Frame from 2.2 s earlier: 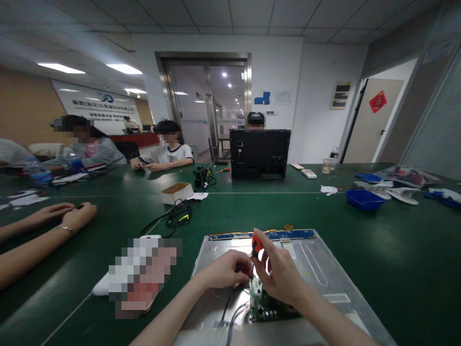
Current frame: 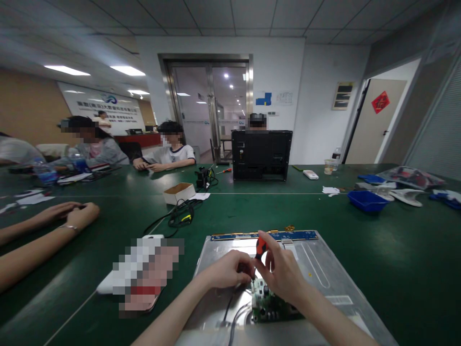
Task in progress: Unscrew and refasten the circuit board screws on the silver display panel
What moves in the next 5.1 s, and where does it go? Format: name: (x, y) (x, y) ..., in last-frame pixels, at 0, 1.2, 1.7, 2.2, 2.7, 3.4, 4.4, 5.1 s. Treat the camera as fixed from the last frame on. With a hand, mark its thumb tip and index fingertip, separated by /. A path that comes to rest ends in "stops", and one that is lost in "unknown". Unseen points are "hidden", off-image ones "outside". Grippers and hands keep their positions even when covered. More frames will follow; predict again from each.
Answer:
right hand: (256, 257)/(257, 229) (256, 258)/(257, 231) (259, 257)/(257, 231) (258, 258)/(257, 232) (259, 258)/(259, 230) (261, 257)/(259, 228) (258, 254)/(257, 238) (262, 248)/(255, 244)

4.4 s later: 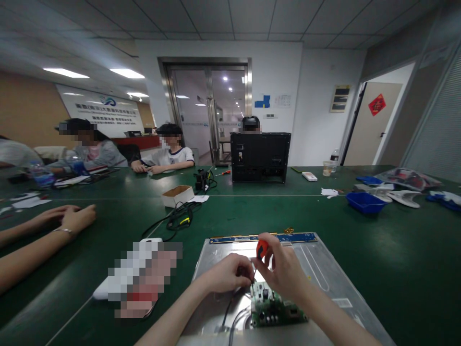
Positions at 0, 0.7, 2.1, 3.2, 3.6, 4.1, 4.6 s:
right hand: (257, 257)/(256, 241) (261, 251)/(254, 247) (258, 254)/(252, 247) (248, 258)/(254, 247) (240, 246)/(250, 245) (253, 253)/(250, 248) (241, 251)/(255, 253)

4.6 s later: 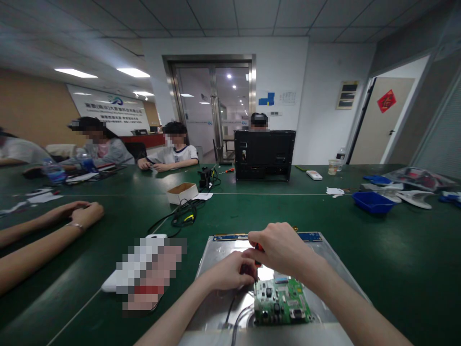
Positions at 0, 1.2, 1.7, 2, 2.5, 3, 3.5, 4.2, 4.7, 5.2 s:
right hand: (244, 249)/(258, 252) (248, 251)/(258, 249) (251, 250)/(254, 249) (254, 257)/(252, 249) (252, 257)/(252, 248) (252, 256)/(254, 248) (250, 257)/(252, 246) (256, 251)/(255, 246) (257, 252)/(255, 248) (257, 256)/(255, 248)

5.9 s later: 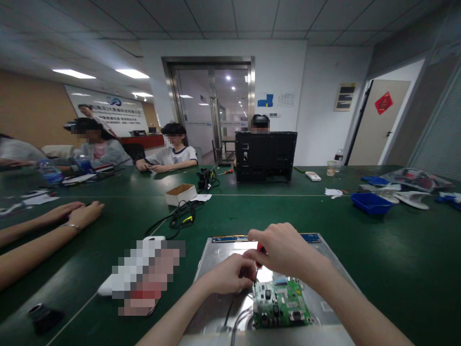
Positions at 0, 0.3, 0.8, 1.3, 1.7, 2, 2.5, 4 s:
right hand: (248, 252)/(254, 248) (256, 260)/(251, 250) (254, 259)/(252, 249) (254, 255)/(253, 247) (254, 257)/(254, 248) (253, 247)/(255, 242) (254, 250)/(255, 244) (244, 256)/(254, 248)

